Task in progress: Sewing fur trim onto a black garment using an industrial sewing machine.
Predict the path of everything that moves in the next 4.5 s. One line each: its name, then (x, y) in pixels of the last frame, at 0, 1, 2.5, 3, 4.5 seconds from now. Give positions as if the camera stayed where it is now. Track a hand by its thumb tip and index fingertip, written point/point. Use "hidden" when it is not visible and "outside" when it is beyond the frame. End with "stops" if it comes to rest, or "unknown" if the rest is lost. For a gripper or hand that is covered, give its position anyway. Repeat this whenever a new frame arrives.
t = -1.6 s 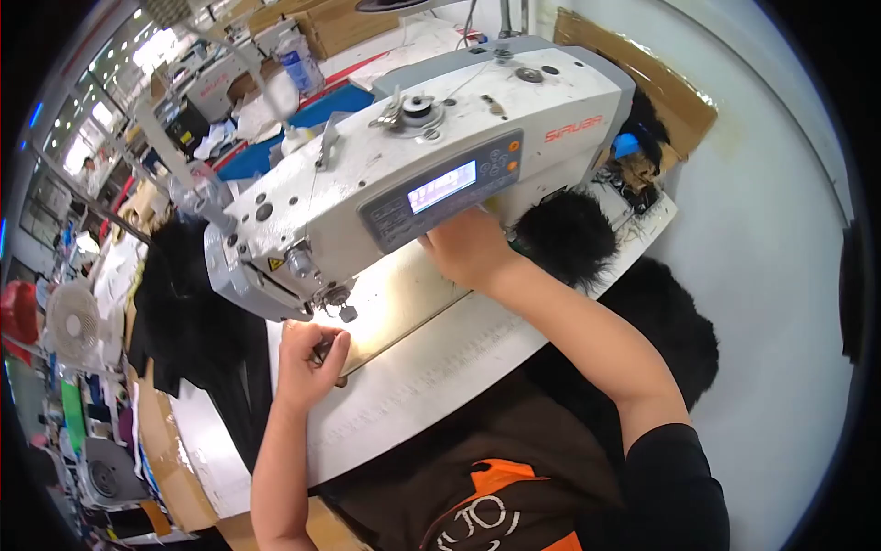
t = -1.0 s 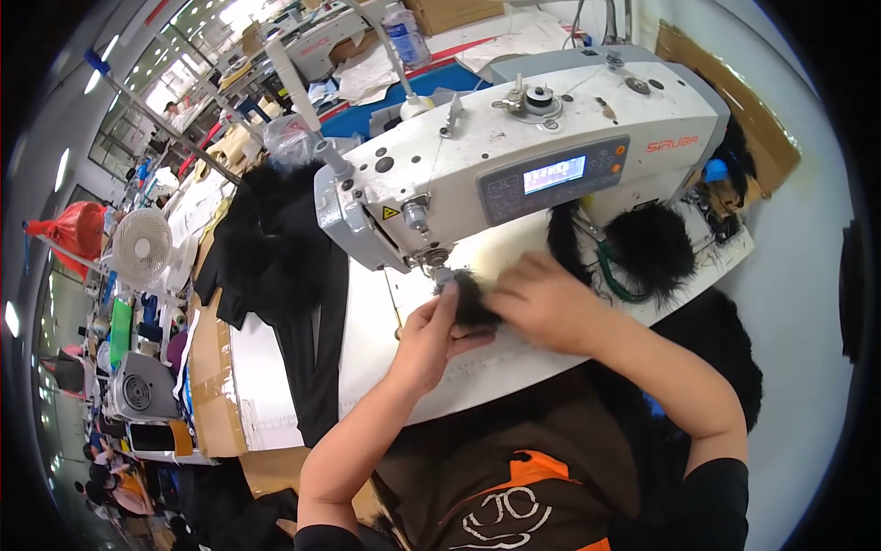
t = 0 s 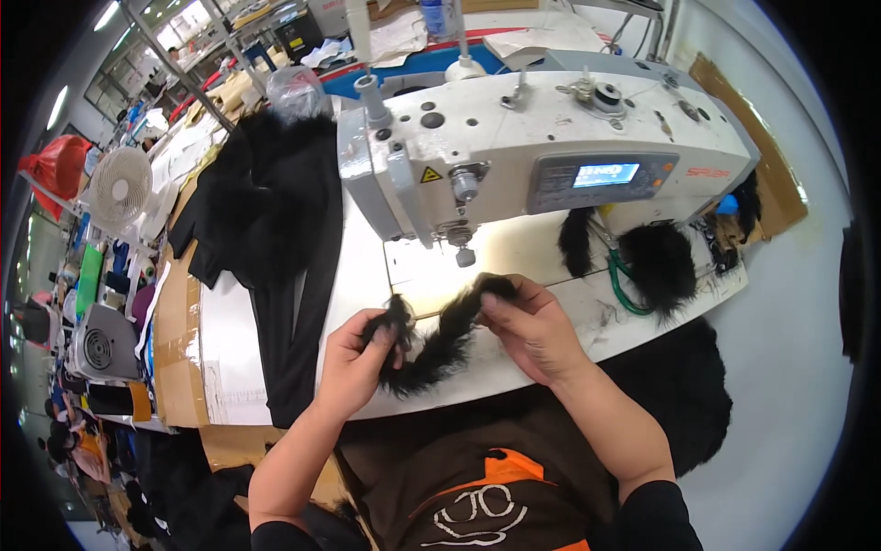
black fur trim strip: (438, 353) (458, 333) (453, 341) (451, 342) (460, 327)
left hand: (389, 322)/(401, 320) (425, 306)/(432, 286) (428, 306)/(424, 298) (432, 303)/(428, 294) (427, 283)/(411, 278)
right hand: (485, 300)/(481, 276) (484, 293)/(477, 284) (468, 294)/(468, 276) (460, 290)/(461, 279) (526, 261)/(503, 253)

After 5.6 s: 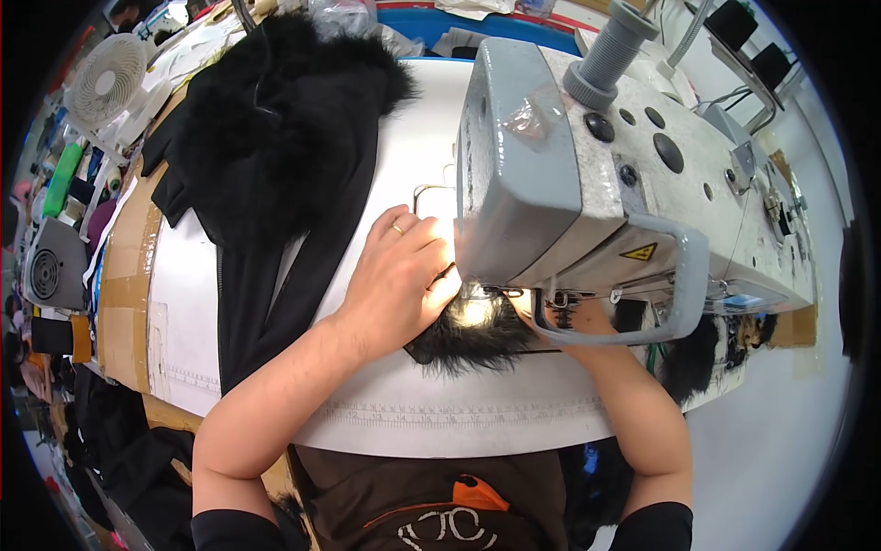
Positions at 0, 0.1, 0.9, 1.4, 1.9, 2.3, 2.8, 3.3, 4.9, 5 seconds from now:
black fur trim strip: (468, 340) (472, 340) (471, 341) (474, 342) (466, 386) (596, 400) (648, 295) (685, 357) stops
black fur trim strip: (628, 318) (628, 318) (628, 318) (628, 318) (628, 318) (628, 318) (566, 340) (500, 359) (471, 355) (473, 360)
left hand: (449, 276)/(439, 275) (450, 278)/(441, 273) (454, 286)/(437, 281) (459, 290)/(441, 280) (456, 348)/(457, 329) (448, 356)/(448, 329) (451, 326)/(449, 319) (483, 337)/(464, 305) (445, 314)/(453, 302) (453, 316)/(456, 301)
right hand: (519, 306)/(523, 282) (517, 296)/(515, 276) (544, 298)/(552, 284) (531, 307)/(523, 289) (487, 337)/(490, 315) (635, 368)/(640, 351) (613, 306)/(631, 301) (469, 467)/(474, 448) (511, 306)/(500, 294) (517, 309)/(504, 294)

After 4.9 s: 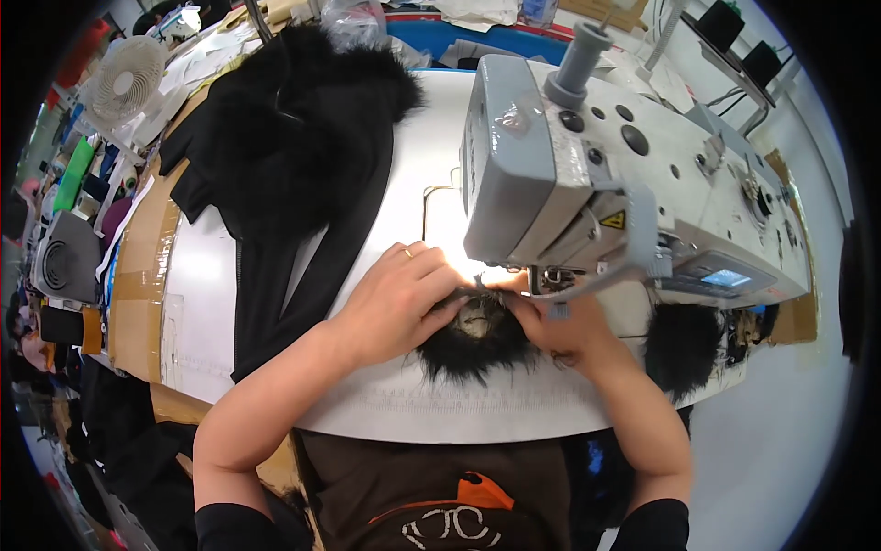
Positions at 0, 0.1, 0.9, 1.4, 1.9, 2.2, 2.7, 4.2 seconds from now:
left hand: (450, 304)/(457, 293) (457, 306)/(460, 292) (461, 300)/(460, 291) (459, 306)/(463, 297) (458, 298)/(459, 288) (461, 299)/(460, 291) (462, 300)/(461, 292) (456, 281)/(448, 274)
right hand: (512, 300)/(502, 289) (518, 303)/(506, 289) (497, 300)/(500, 283) (497, 303)/(499, 288) (499, 299)/(497, 283) (510, 307)/(500, 297) (493, 293)/(501, 287) (527, 299)/(521, 291)

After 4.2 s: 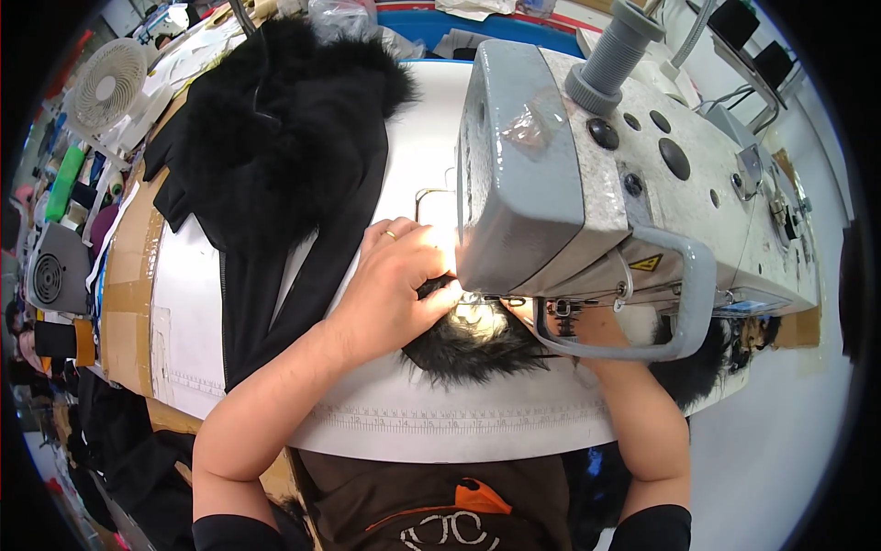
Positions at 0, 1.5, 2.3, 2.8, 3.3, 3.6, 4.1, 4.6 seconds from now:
black fur trim strip: (472, 349) (468, 339) (477, 339) (473, 336) (468, 403) (491, 433) (451, 518) (506, 437)
black fur-collared garment: (284, 152) (284, 152) (284, 152) (284, 152) (284, 152) (284, 152) (284, 152) (265, 153)
left hand: (450, 292)/(441, 285) (453, 274)/(445, 270) (458, 277)/(454, 273) (454, 278)/(449, 274) (449, 362)/(448, 333) (472, 429)/(470, 410) (444, 512)/(442, 489) (254, 377)/(245, 380)
right hand: (525, 306)/(519, 297) (560, 282)/(557, 266) (536, 295)/(522, 276) (532, 299)/(512, 281) (482, 344)/(478, 325) (514, 426)/(501, 405) (478, 510)/(471, 495) (520, 469)/(524, 461)

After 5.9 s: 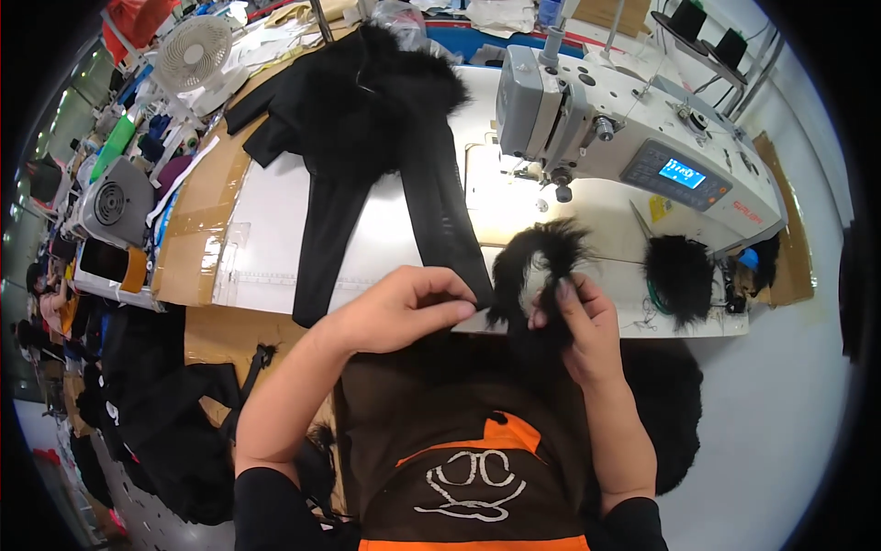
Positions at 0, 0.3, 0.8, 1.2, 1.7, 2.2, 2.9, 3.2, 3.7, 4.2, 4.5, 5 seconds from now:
black fur trim strip: (537, 282) (563, 273) (480, 305) (475, 312) (458, 319) (455, 309) (442, 313) (445, 301) (425, 295) (419, 305) (431, 297) (449, 288)
left hand: (468, 314)/(470, 309) (449, 295)/(459, 291) (462, 296)/(485, 287) (459, 286)/(480, 279) (455, 284)/(454, 276) (456, 266)/(461, 250) (449, 259)/(441, 256) (454, 277)/(455, 257) (445, 281)/(434, 284) (437, 270)/(434, 277) (438, 282)/(439, 282) (433, 306)/(437, 289)
right hand: (559, 286)/(549, 284) (594, 269)/(580, 269) (487, 344)/(488, 327) (486, 345)/(482, 331) (478, 348)/(477, 334) (474, 351)/(471, 338) (473, 347)/(470, 332) (470, 332)/(468, 318) (469, 304)/(469, 288) (463, 319)/(458, 300) (464, 304)/(463, 279) (465, 304)/(457, 271)

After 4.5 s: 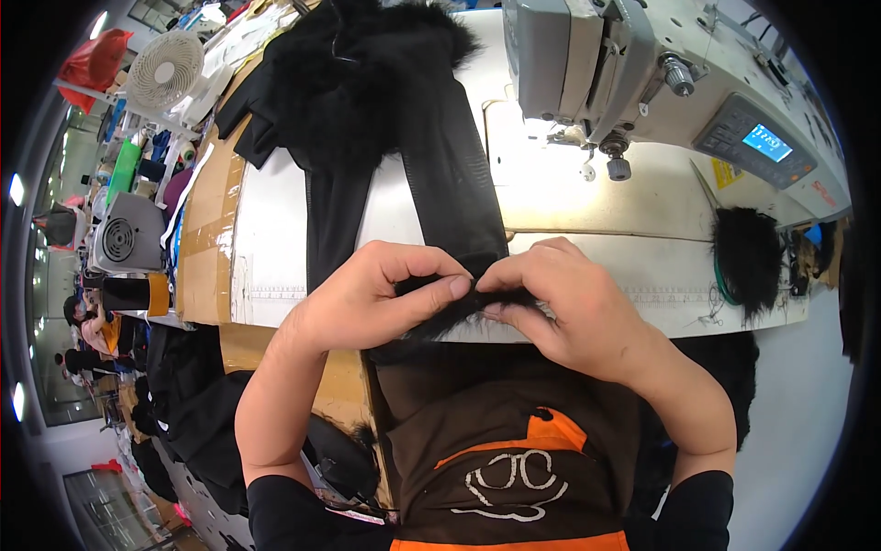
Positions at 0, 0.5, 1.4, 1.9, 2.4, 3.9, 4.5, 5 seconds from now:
black fur trim strip: (454, 310) (476, 296) (472, 277) (496, 246) (502, 206) (530, 193) (537, 196) (525, 178)
black fur-collared garment: (355, 94) (353, 91) (362, 88) (365, 88) (359, 80) stops
left hand: (461, 291)/(465, 286) (458, 319)/(462, 297) (442, 328)/(459, 304) (490, 316)/(504, 287) (486, 258)/(500, 242) (509, 221)/(521, 203) (504, 220)/(521, 198) (505, 204)/(505, 197)
right hand: (496, 315)/(491, 287) (497, 315)/(484, 277) (537, 314)/(517, 293) (557, 294)/(543, 271) (558, 247)/(535, 234) (586, 218)/(561, 196) (580, 226)/(575, 203) (591, 209)/(588, 191)

